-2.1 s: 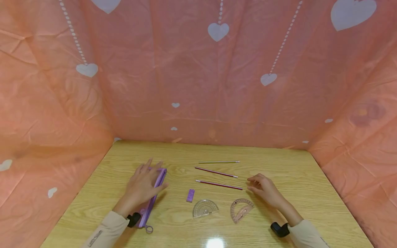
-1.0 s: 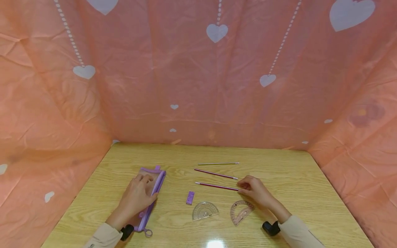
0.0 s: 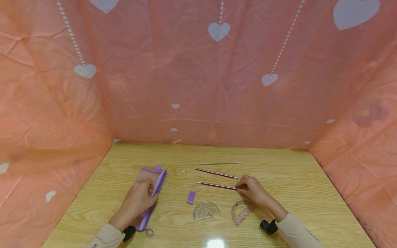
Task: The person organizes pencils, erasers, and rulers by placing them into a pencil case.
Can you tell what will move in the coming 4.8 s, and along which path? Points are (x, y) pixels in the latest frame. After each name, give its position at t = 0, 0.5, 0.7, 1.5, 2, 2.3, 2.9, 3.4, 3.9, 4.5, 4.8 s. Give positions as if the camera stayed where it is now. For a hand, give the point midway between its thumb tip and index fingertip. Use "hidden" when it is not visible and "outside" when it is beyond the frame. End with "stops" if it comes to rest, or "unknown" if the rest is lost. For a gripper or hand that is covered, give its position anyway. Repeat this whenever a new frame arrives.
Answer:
red striped pencil: (220, 186) (219, 186) (219, 186) (218, 185) (216, 183) (213, 184) (206, 186) (200, 187) (195, 189) (185, 189) (183, 188)
right hand: (234, 189) (234, 190) (234, 190) (234, 189) (232, 191) (229, 192) (223, 194) (217, 195) (211, 195) (202, 194) (199, 194)

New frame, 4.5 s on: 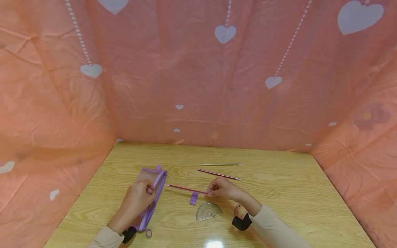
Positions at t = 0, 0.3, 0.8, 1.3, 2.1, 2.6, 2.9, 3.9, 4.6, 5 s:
red striped pencil: (189, 189) (186, 189) (182, 187) (176, 184) (170, 178) (167, 177) (165, 176) (160, 176) (157, 179) (155, 181)
right hand: (205, 195) (202, 194) (197, 192) (191, 190) (184, 184) (180, 184) (177, 183) (170, 185) (166, 188) (163, 191)

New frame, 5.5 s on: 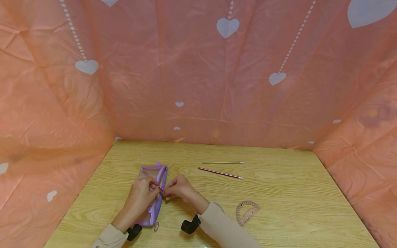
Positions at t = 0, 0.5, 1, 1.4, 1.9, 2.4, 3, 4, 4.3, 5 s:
right hand: (160, 193) (159, 194) (156, 197) (155, 198) (153, 201) (154, 200) (159, 195) (178, 185) (184, 182) (204, 178)

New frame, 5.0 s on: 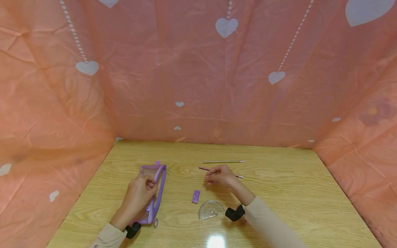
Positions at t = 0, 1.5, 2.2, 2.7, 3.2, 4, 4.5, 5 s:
right hand: (204, 177) (229, 169) (232, 171) (232, 173) stops

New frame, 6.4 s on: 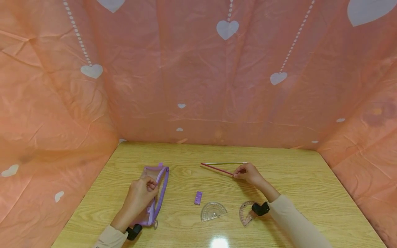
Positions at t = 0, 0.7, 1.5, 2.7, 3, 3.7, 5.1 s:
red striped pencil: (220, 170) (213, 172) (199, 176) (185, 178) (182, 177) (174, 177) (166, 177)
right hand: (231, 175) (225, 177) (212, 180) (198, 181) (195, 182) (187, 183) (177, 184)

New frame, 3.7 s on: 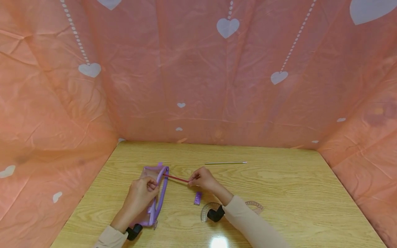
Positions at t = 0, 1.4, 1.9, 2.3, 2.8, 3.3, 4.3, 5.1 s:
red striped pencil: (173, 177) (165, 177) (162, 177) (162, 177) (162, 177) (161, 177) (159, 180) (155, 184)
right hand: (186, 183) (177, 185) (173, 184) (173, 185) (171, 185) (170, 186) (169, 193) (160, 198)

